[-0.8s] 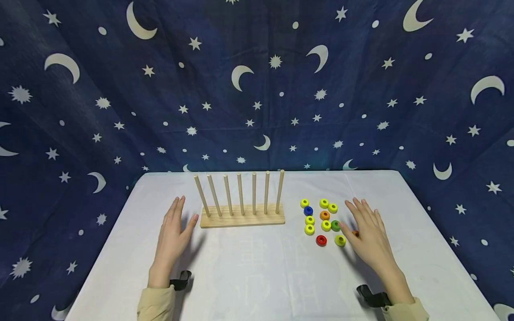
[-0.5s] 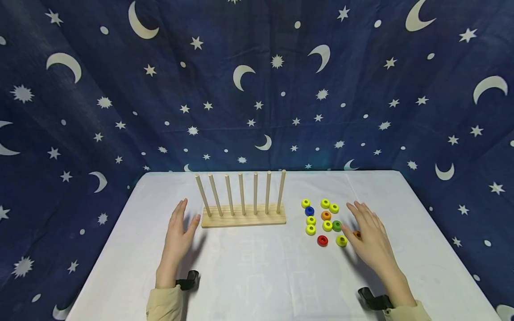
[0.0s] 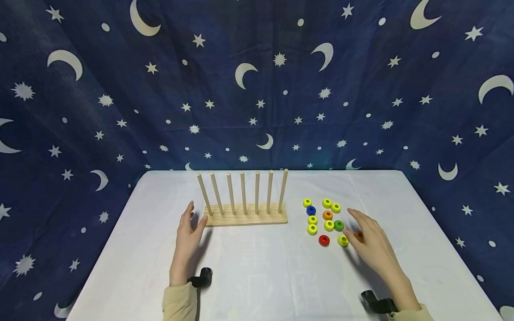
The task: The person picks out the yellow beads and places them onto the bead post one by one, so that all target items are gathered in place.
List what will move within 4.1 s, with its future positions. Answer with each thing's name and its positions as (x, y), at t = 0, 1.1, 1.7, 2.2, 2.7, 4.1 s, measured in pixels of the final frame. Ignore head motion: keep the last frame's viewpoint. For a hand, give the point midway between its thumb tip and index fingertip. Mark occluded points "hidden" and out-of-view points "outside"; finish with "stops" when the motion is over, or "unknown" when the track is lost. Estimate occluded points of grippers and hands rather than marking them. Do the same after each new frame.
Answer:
left hand: (199, 210) (206, 214) stops
right hand: (350, 221) (345, 238) stops

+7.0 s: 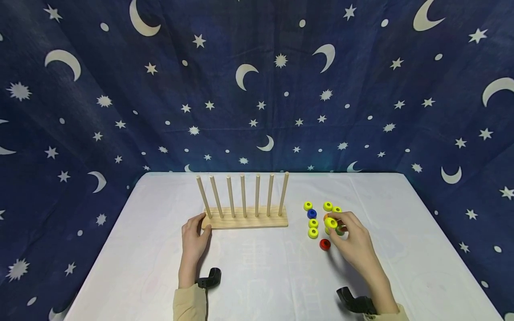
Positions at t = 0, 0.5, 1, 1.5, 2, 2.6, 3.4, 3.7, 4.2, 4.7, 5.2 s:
yellow bead: (331, 223) (325, 215) (320, 208) (314, 200) (308, 193) (300, 184) (293, 175) (291, 173) (290, 171) stops
right hand: (332, 223) (326, 215) (322, 208) (315, 200) (309, 194) (301, 184) (294, 175) (292, 173) (290, 171) stops

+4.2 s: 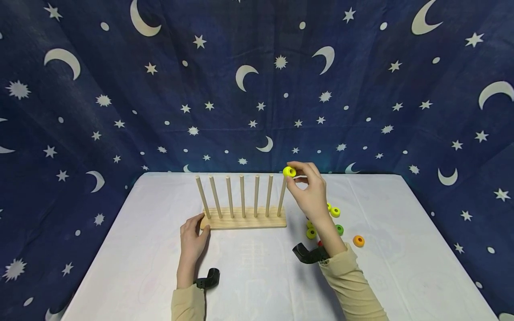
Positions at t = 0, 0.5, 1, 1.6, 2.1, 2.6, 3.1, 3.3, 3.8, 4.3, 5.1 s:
yellow bead: (289, 172) (288, 172) (286, 172) (287, 175) (286, 175) (286, 178) (286, 178) (285, 180) (278, 214) stops
right hand: (290, 171) (288, 171) (286, 172) (286, 174) (285, 176) (285, 177) (284, 178) (284, 178) (287, 180) (292, 188) (300, 206)

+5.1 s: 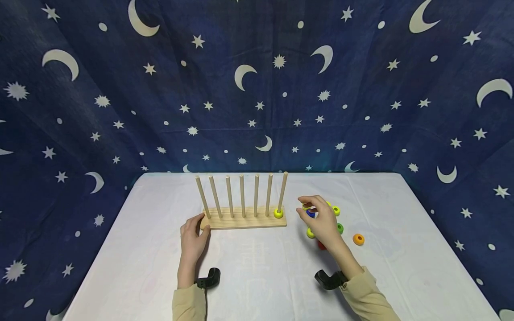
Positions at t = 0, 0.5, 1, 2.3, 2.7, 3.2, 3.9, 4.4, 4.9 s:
right hand: (300, 205) (305, 214) (310, 223) (312, 232) stops

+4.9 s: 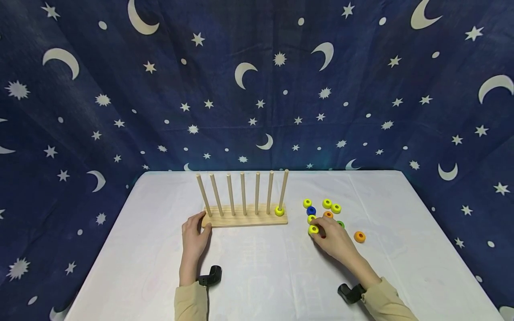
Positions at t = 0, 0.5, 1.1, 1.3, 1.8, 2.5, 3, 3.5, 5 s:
yellow bead: (313, 229) (311, 229) (310, 226) (310, 226) (312, 224) (312, 218) (311, 213) (310, 206) (300, 185)
right hand: (313, 231) (311, 231) (311, 227) (311, 227) (313, 226) (314, 219) (312, 214) (310, 207) (301, 185)

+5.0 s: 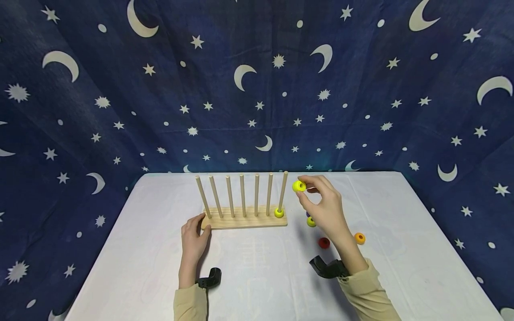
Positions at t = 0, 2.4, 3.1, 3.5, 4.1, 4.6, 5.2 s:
yellow bead: (299, 186) (286, 170) (286, 173) (285, 173) (286, 175) (286, 176) (279, 209)
right hand: (301, 186) (287, 170) (285, 173) (285, 173) (285, 175) (285, 176) (289, 180)

